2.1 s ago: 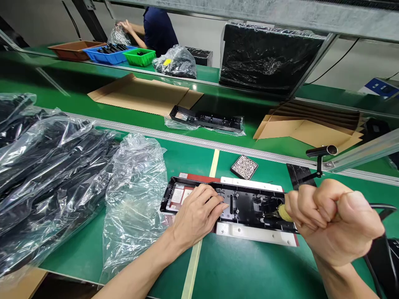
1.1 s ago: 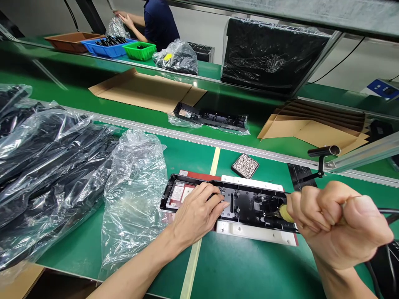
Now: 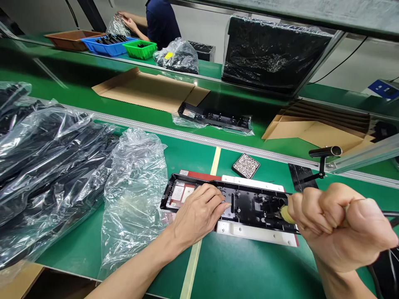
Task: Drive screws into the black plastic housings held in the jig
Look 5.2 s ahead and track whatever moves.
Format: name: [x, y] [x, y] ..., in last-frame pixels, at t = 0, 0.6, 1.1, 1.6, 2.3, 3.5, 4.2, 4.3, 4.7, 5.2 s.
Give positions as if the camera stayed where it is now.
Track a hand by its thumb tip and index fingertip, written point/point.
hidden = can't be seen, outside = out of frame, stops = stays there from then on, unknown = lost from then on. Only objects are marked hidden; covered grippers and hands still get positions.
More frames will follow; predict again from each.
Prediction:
right hand: [355, 195]/[340, 225] [355, 194]/[338, 225] [351, 193]/[339, 225] [353, 193]/[338, 223] [353, 192]/[337, 223] [351, 190]/[338, 223] [345, 187]/[331, 222] [345, 187]/[333, 223] [345, 188]/[332, 222] [353, 203]/[339, 232]

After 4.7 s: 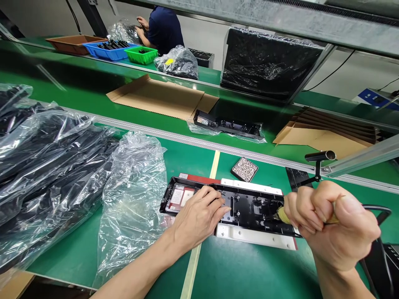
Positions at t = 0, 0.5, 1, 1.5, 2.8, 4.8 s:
yellow-handled corded tool: [302, 216] [305, 218] [316, 200] [304, 196] [300, 193] hidden
left hand: [227, 207]/[227, 204] [226, 207]/[228, 205] [225, 206]/[227, 206] [226, 208]/[227, 205] [232, 198]/[241, 194] unknown
right hand: [339, 190]/[328, 223] [346, 204]/[335, 232] [363, 165]/[345, 203] [342, 162]/[330, 193] [312, 156]/[293, 188] unknown

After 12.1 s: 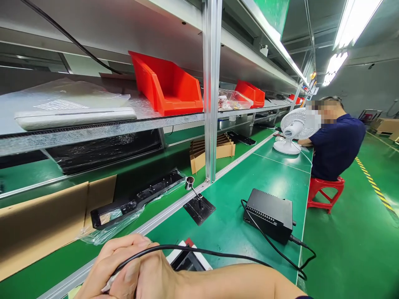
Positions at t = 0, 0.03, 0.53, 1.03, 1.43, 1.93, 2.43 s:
yellow-handled corded tool: hidden hidden [142, 297] [136, 295] stops

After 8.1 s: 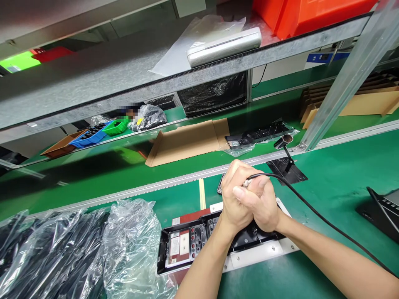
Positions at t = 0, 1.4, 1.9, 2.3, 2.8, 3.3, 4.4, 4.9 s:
left hand: [261, 178]/[263, 180] [260, 177]/[263, 181] [261, 177]/[263, 181] [261, 178]/[263, 182] [262, 179]/[264, 181] [263, 179]/[263, 181] [254, 183]/[255, 140] [202, 196]/[205, 209]
right hand: [232, 188]/[234, 194] [232, 190]/[239, 198] [232, 189]/[241, 199] [232, 190]/[239, 195] [232, 190]/[239, 195] [232, 190]/[241, 198] unknown

